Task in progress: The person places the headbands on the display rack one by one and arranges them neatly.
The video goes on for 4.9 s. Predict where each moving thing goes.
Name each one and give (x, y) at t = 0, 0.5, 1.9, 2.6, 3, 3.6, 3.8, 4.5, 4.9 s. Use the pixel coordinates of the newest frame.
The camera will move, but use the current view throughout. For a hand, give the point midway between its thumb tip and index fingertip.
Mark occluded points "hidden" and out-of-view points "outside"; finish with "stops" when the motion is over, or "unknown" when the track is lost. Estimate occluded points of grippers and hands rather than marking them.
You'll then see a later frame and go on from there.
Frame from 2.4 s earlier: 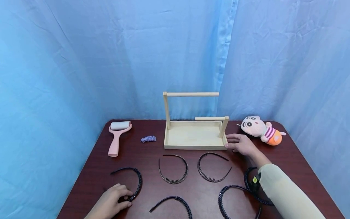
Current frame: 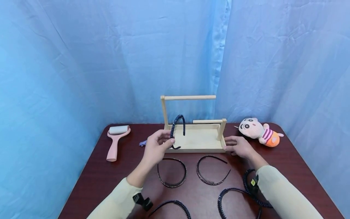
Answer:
black toothed headband: (177, 118) (190, 114) (218, 119) stops
thin brownish toothed headband: (184, 176) (184, 176) (184, 176) (184, 176) (184, 176) (184, 176) (184, 176) (184, 176) (178, 172)
left hand: (176, 136) (191, 126) (223, 128) (217, 129) (195, 138) (173, 174) (172, 179) (170, 187) (169, 187)

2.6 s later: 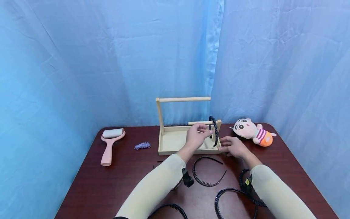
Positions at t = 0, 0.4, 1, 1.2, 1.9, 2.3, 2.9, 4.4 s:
thin brownish toothed headband: (178, 186) (178, 186) (178, 186) (178, 186) (179, 179) (174, 174) (174, 165) (195, 116)
left hand: (212, 130) (191, 140) (169, 176) (168, 182) (167, 189) (165, 190) (165, 182) (199, 128)

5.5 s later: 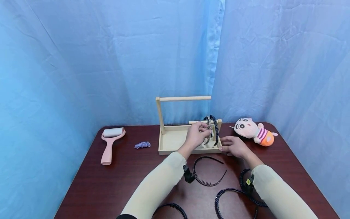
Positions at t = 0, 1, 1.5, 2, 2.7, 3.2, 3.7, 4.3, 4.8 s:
black toothed headband: (182, 210) (182, 210) (182, 210) (182, 210) (182, 210) (183, 213) (183, 209) (184, 204) (172, 192)
left hand: (212, 129) (202, 133) (179, 162) (174, 202) outside outside unknown

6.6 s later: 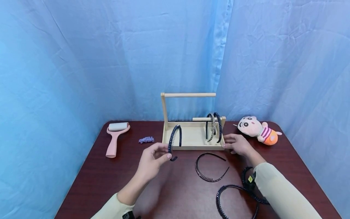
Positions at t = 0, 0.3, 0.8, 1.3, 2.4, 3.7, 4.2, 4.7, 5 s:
black toothed headband: (175, 130) (176, 116) (192, 113) (204, 116) (206, 119) stops
left hand: (174, 151) (178, 136) (194, 126) (206, 126) (205, 127) (166, 139) stops
right hand: (224, 141) (224, 141) (224, 141) (224, 141) (224, 141) (224, 141) (224, 141) (231, 142) (242, 150)

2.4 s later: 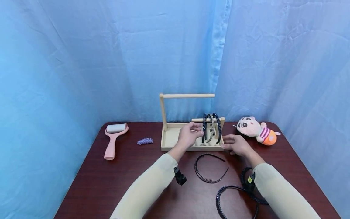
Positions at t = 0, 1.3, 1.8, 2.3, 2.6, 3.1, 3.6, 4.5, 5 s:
black toothed headband: (242, 178) (242, 178) (242, 178) (242, 178) (242, 178) (242, 178) (242, 178) (244, 174) (243, 161)
left hand: (204, 128) (165, 140) stops
right hand: (223, 141) (223, 141) (223, 142) (230, 142) (242, 151) (259, 182) (261, 198) (261, 197) (259, 183)

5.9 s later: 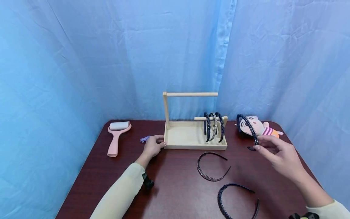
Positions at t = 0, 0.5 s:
black toothed headband: (247, 120) (242, 97)
right hand: (258, 143) (249, 120)

